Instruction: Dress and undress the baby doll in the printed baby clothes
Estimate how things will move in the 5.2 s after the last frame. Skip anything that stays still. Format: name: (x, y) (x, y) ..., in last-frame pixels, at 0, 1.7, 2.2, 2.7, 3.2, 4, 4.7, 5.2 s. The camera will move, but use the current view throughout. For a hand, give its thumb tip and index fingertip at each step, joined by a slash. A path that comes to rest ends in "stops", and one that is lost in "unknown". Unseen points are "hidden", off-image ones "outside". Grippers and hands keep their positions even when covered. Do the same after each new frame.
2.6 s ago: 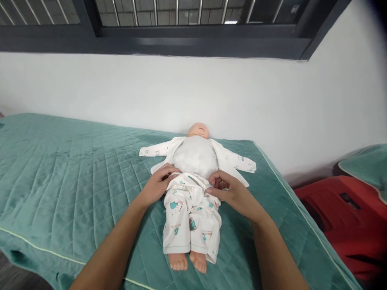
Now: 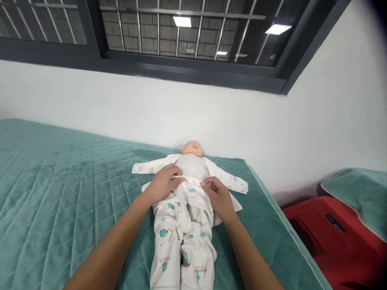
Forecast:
left hand: (184, 177)/(180, 180) (173, 189)/(174, 186) (172, 192)/(174, 186) (169, 187)/(169, 185) (170, 178)/(172, 176) (176, 175)/(174, 177) (176, 168)/(172, 171) (177, 170)/(172, 173)
right hand: (202, 182)/(203, 186) (208, 194)/(206, 188) (208, 195)/(206, 192) (209, 197)/(209, 193) (209, 187)/(211, 187) (203, 188)/(209, 192) (210, 179)/(211, 182) (200, 177)/(210, 184)

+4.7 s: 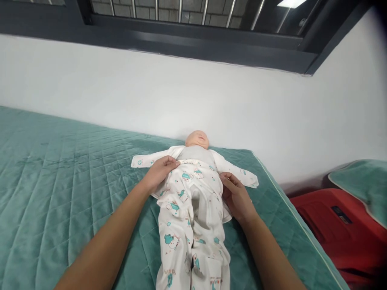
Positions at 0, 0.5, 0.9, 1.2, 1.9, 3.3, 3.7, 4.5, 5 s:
white printed baby pants: (192, 222) (192, 222) (192, 209) (196, 206) (196, 212) (194, 216) stops
left hand: (181, 162)/(177, 166) (183, 164)/(177, 167) (179, 159)/(175, 164) (178, 155)/(176, 160) (178, 176)/(176, 177) (177, 175)/(177, 177) (181, 174)/(180, 175) (178, 175)/(183, 166) (180, 169)/(183, 169)
right hand: (221, 175)/(221, 177) (210, 172)/(220, 180) (214, 171)/(219, 179) (218, 163)/(220, 172) (220, 183)/(219, 181) (220, 176)/(215, 174) (221, 178)/(214, 171) (217, 178)/(216, 169) (218, 181)/(212, 169)

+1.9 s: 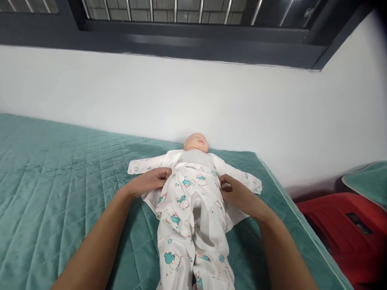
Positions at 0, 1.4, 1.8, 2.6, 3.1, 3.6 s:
left hand: (173, 185)/(172, 185) (173, 183)/(174, 185) (176, 182)/(177, 183) (174, 183)/(180, 172) (176, 177)/(180, 175) (177, 183)/(181, 177)
right hand: (219, 191)/(218, 188) (220, 183)/(215, 181) (221, 185)/(214, 177) (217, 185)/(215, 174) (217, 189)/(211, 175) (216, 187)/(212, 181)

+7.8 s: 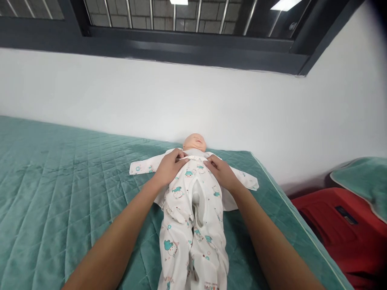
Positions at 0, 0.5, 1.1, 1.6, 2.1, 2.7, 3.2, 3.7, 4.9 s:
white printed baby pants: (193, 219) (191, 213) (191, 212) (190, 217) (190, 209) (190, 205) (190, 212) (190, 222) (193, 222)
left hand: (187, 157)/(183, 160) (184, 154)/(181, 156) (181, 152)/(185, 149) (157, 212)/(165, 199) (187, 288)/(183, 268) outside outside outside outside
right hand: (204, 161)/(210, 167) (204, 156)/(208, 162) (207, 154)/(205, 154) (222, 209)/(215, 191) outside (186, 275)/(182, 263) outside outside outside

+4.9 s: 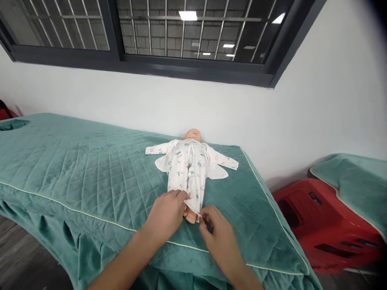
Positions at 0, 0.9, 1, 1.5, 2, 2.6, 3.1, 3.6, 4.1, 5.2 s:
white printed baby pants: (188, 174) (186, 177) (186, 176) (186, 177) (186, 176) (188, 183) (190, 180) (188, 181) stops
left hand: (181, 202)/(186, 204) (180, 219)/(186, 208) (178, 219)/(183, 207) (171, 214)/(172, 212) (176, 223)/(178, 214) (173, 179)/(178, 177) (176, 178)/(179, 177) (170, 177)/(175, 178) (170, 179)/(175, 180) (156, 157)/(156, 161)
right hand: (203, 218)/(200, 221) (199, 225)/(198, 210) (194, 223)/(193, 206) (195, 214)/(193, 216) (195, 223)/(191, 220) (206, 179)/(201, 175) (207, 182)/(201, 181) (206, 184)/(197, 180) (208, 186)/(199, 189) unknown

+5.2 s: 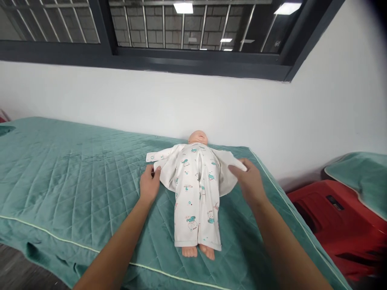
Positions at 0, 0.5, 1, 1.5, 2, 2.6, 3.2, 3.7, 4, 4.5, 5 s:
white printed baby jacket: (221, 165) (204, 164) (194, 158) (198, 171) (199, 172) (198, 173) (198, 175) stops
left hand: (159, 167)/(158, 171) (164, 162)/(165, 161) (204, 179)/(199, 179) (191, 142)/(192, 142) (198, 139)/(199, 142) (200, 141)/(201, 141) (201, 142)/(203, 141) (199, 146)/(203, 140) (198, 147)/(203, 140) (198, 145)/(202, 140) (197, 143)/(203, 143)

